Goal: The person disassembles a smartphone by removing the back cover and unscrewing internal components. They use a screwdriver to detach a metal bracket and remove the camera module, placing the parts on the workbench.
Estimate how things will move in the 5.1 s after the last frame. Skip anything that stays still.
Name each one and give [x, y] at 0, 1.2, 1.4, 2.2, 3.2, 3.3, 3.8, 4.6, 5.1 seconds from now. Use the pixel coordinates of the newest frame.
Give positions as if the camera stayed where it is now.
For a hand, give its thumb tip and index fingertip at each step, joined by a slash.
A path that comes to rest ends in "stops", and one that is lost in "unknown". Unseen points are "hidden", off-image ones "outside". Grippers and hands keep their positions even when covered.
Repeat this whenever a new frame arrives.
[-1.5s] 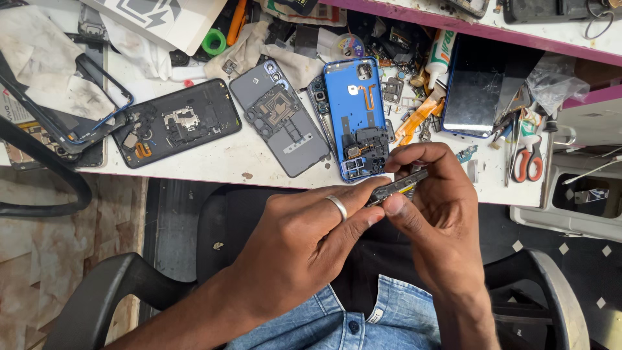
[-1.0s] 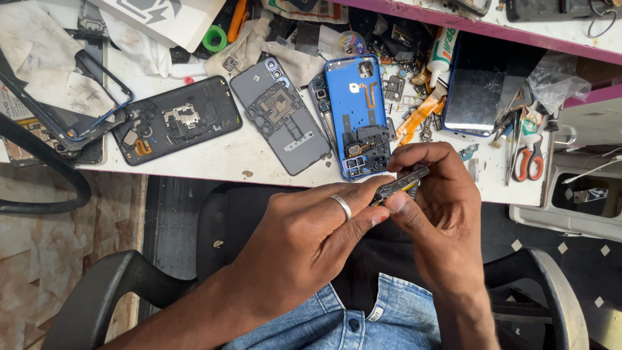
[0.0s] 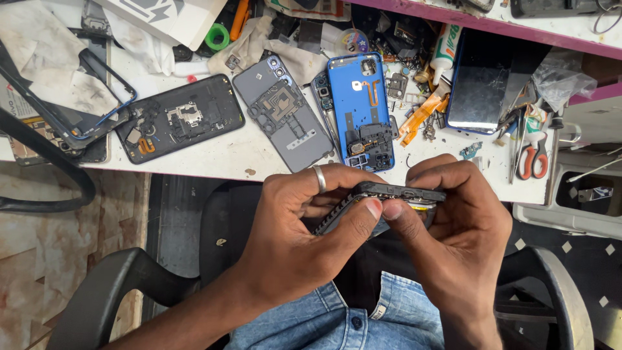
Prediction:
opened smartphone with silver battery: [385, 206] [388, 216] [386, 218] [378, 236] [365, 214] [365, 215] [375, 231] [411, 225] [432, 220]
left hand: [374, 210]/[377, 187] [368, 212]/[371, 201] [368, 212]/[372, 204] [367, 208]/[380, 195] [343, 186]/[363, 184] [341, 186]/[361, 183] [353, 185]/[378, 169] [376, 236]/[391, 175] [384, 261]/[409, 169]
right hand: [389, 204]/[415, 184] [383, 213]/[416, 195] [384, 217]/[415, 196] [395, 199]/[407, 181] [370, 207]/[392, 194] [369, 206]/[392, 194] [402, 187]/[409, 179] [453, 165]/[448, 160] [480, 161]/[473, 164]

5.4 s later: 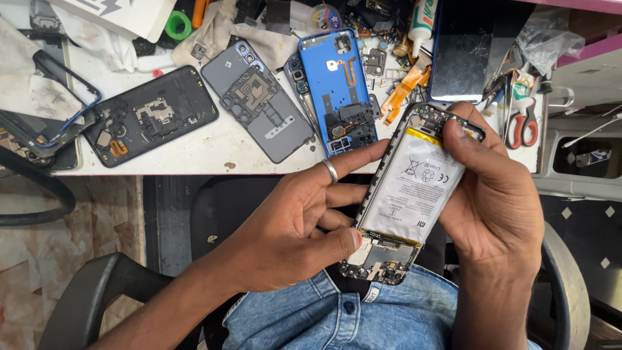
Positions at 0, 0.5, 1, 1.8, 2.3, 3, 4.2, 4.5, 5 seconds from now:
opened smartphone with silver battery: [410, 194] [414, 192] [414, 194] [408, 193] [407, 197] [378, 209] [359, 227] [361, 231] [370, 247]
left hand: [358, 237]/[382, 146] [355, 247]/[377, 176] [358, 243]/[387, 173] [352, 227]/[377, 183] [359, 236]/[372, 195] [352, 200]/[333, 233] [332, 186]/[333, 232] [339, 201]/[311, 244] [337, 237]/[308, 248]
right hand: [461, 126]/[455, 132] [464, 121]/[454, 128] [462, 124]/[453, 131] [459, 126]/[454, 137] [454, 126]/[447, 127] [415, 156]/[424, 150] [395, 161]/[394, 150] [391, 174]/[399, 165] [367, 210]/[378, 189]

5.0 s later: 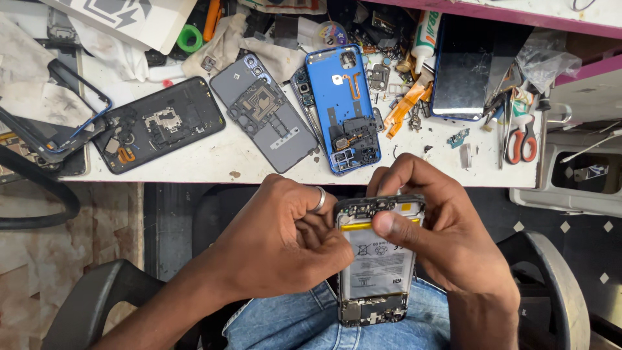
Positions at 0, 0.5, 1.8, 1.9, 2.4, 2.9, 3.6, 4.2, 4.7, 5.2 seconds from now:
opened smartphone with silver battery: [377, 261] [392, 278] [300, 196] [301, 196] [302, 200] [303, 200] [310, 209] [314, 215] [300, 207] [298, 206]
small black speaker cover: [352, 140] [352, 140] [357, 134] [357, 135] [361, 124] [382, 169] [388, 176] [389, 127] [395, 107] [411, 103]
silver screwdriver with pink cap: hidden hidden hidden hidden hidden [449, 185] [409, 208] [418, 187] [449, 155] [466, 161]
left hand: [344, 250]/[316, 260] [355, 266]/[348, 278] [294, 139]/[310, 138] [297, 141]/[311, 138] [301, 142]/[316, 145] [307, 148]/[320, 149] [319, 161]/[329, 163] [331, 168]/[337, 165] [311, 159]/[316, 158] [308, 156]/[315, 155]
right hand: [374, 223]/[385, 203] [376, 248]/[380, 226] [371, 140]/[364, 120] [369, 138]/[364, 121] [374, 138]/[375, 127] [401, 170]/[407, 158] [414, 159]/[401, 149] [403, 155]/[398, 139] [405, 123]/[410, 100] [436, 124]/[439, 107]

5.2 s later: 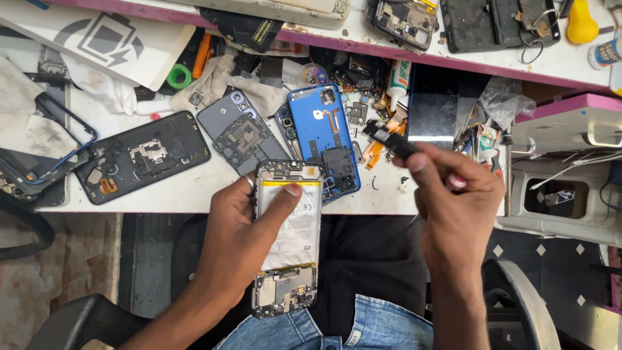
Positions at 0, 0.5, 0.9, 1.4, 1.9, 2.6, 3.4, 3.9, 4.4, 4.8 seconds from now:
opened smartphone with silver battery: [288, 238] [307, 244] [309, 243] [311, 238] [315, 242] [318, 245] [325, 238] [329, 239] [334, 233] [330, 233]
small black speaker cover: [391, 141] [321, 189] [322, 190] [322, 189] [331, 195] [326, 211] [336, 212] [343, 213] [342, 221] [339, 223]
silver screwdriver with pink cap: [442, 194] [394, 210] [398, 207] [401, 208] [401, 216] [391, 224] [397, 227] [400, 229] [405, 237] [403, 244]
left hand: [297, 190]/[304, 188] [322, 209]/[322, 205] [319, 202]/[323, 213] [313, 196]/[322, 212] [319, 205]/[330, 212] [336, 225]/[333, 221] [330, 220]/[338, 217] [320, 217]/[342, 219] [333, 228]/[334, 216] [333, 222]/[338, 224]
right hand: [414, 160]/[416, 145] [350, 196]/[347, 181] [352, 194]/[356, 178] [351, 194]/[357, 190] [357, 208]/[351, 187] [354, 215]/[349, 207] [362, 218]/[355, 206] [370, 215]/[361, 204] [361, 229]/[367, 216] [358, 234]/[364, 219]

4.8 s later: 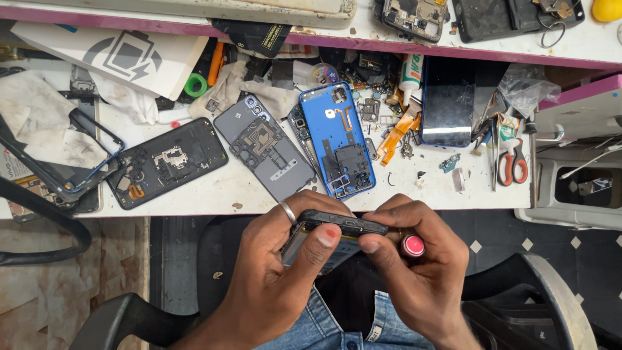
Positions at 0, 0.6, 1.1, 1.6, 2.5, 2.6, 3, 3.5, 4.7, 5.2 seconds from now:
opened smartphone with silver battery: [335, 238] [342, 244] [325, 274] [317, 269] [303, 254] stops
small black speaker cover: [344, 228] [355, 226] [332, 216] [316, 202] [292, 187] stops
silver screwdriver with pink cap: [411, 247] [418, 238] [409, 243] [466, 186] [425, 160] [414, 154] [401, 148] [399, 150] [400, 191] [400, 192]
left hand: [335, 229]/[343, 229] [348, 236]/[353, 221] [337, 219]/[344, 227] [324, 213]/[339, 211] [302, 196]/[316, 194] [301, 197]/[315, 195] [304, 197]/[320, 200] [303, 202]/[319, 202] [302, 197]/[319, 198] [302, 199]/[315, 197]
right hand: [365, 239]/[371, 223] [376, 232]/[381, 220] [411, 195]/[392, 210] [465, 168]/[478, 173] [418, 157]/[445, 160] [398, 151]/[422, 156] [385, 143]/[403, 151] [385, 144]/[404, 150] [398, 186]/[429, 182] [399, 187]/[429, 187]

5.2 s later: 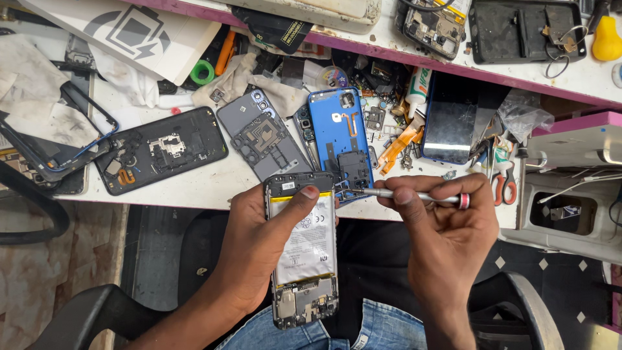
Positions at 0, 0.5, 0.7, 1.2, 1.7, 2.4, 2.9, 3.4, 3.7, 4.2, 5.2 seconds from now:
opened smartphone with silver battery: [302, 250] [301, 249] [299, 250] [301, 251] [299, 248] [301, 252] [304, 255] [305, 254] [303, 259] [330, 254] [329, 239]
silver screwdriver with pink cap: [408, 195] [402, 217] [398, 218] [402, 218] [394, 216] [393, 214] [402, 213] [399, 219] [404, 214] [468, 205] [465, 254]
left hand: [312, 193]/[322, 193] [320, 198]/[326, 199] [314, 196]/[321, 197] [316, 197]/[323, 200] [317, 195]/[321, 196] [314, 198]/[323, 199] [319, 201]/[327, 196] [321, 203]/[327, 206] [319, 204]/[326, 199] [359, 253]/[381, 242] outside/[421, 313]
right hand: [408, 190]/[437, 193] [374, 212]/[423, 209] [379, 214]/[413, 206] [384, 215]/[421, 214] [371, 226]/[410, 217] [368, 232]/[391, 200] [378, 210]/[409, 191] [369, 241]/[396, 207] [375, 213]/[424, 197] [477, 198]/[498, 183] [495, 217]/[479, 207]

